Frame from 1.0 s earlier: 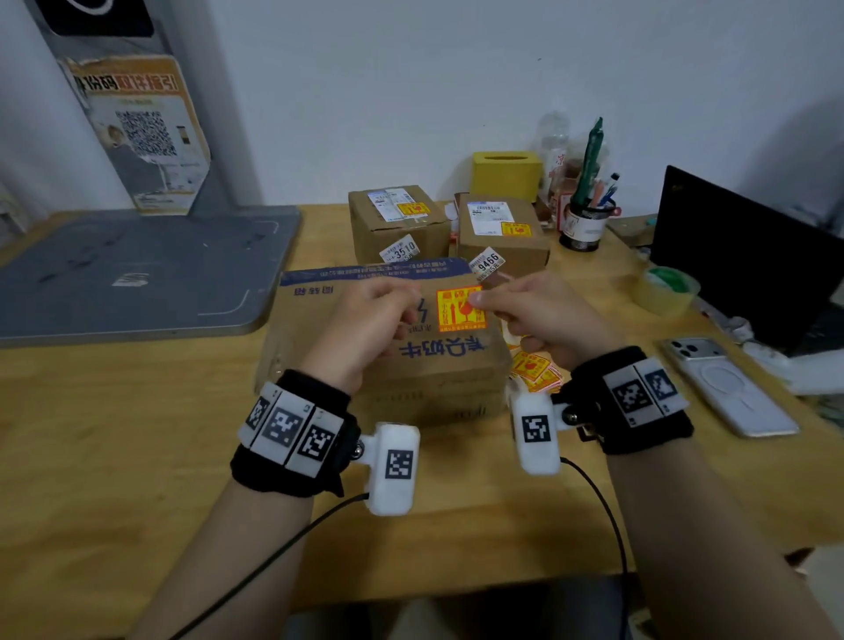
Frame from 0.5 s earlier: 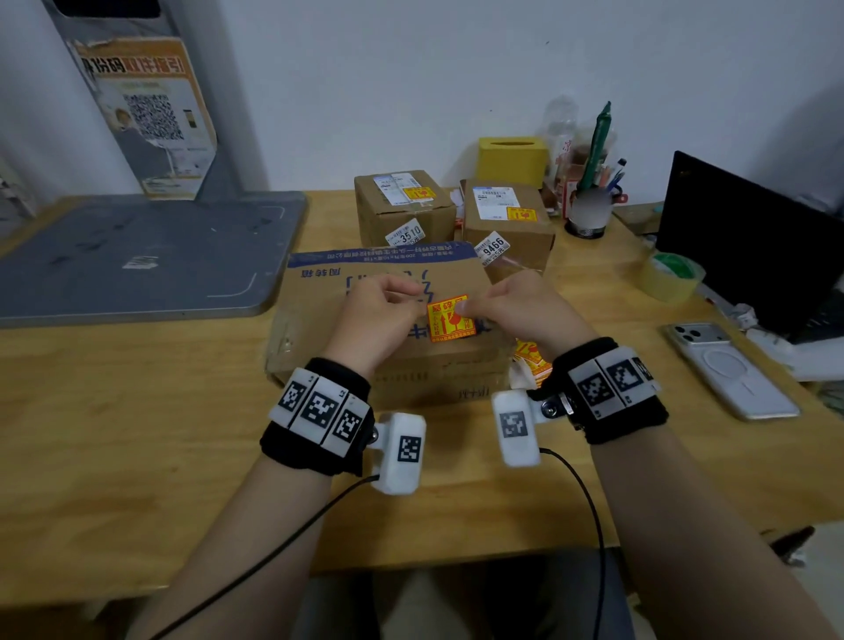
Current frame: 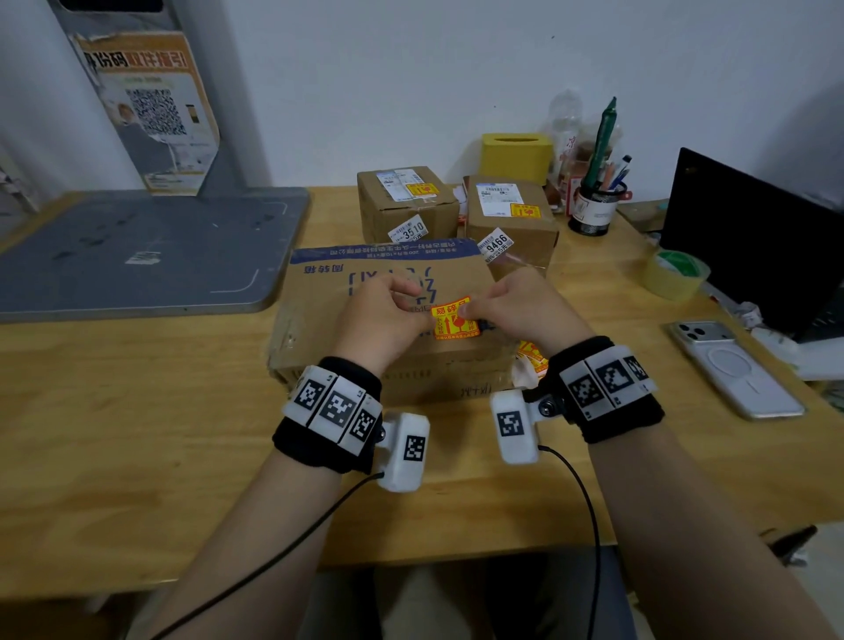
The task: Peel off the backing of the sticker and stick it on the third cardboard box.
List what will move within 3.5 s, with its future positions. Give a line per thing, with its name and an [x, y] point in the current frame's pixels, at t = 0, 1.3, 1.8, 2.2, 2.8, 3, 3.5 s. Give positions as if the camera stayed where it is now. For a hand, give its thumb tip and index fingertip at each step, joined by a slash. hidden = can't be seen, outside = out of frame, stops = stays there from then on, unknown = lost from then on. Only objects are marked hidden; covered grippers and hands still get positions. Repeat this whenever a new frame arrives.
left hand: [436, 313]/[422, 288] [442, 331]/[428, 301] [434, 330]/[425, 299] [425, 332]/[428, 301] [417, 334]/[422, 306] [418, 334]/[423, 308] [426, 327]/[416, 297]
right hand: [459, 306]/[472, 318] [455, 311]/[474, 320] [463, 298]/[445, 313] [450, 296]/[427, 310] [468, 299]/[439, 305] [463, 316]/[451, 312] [485, 308]/[458, 318]

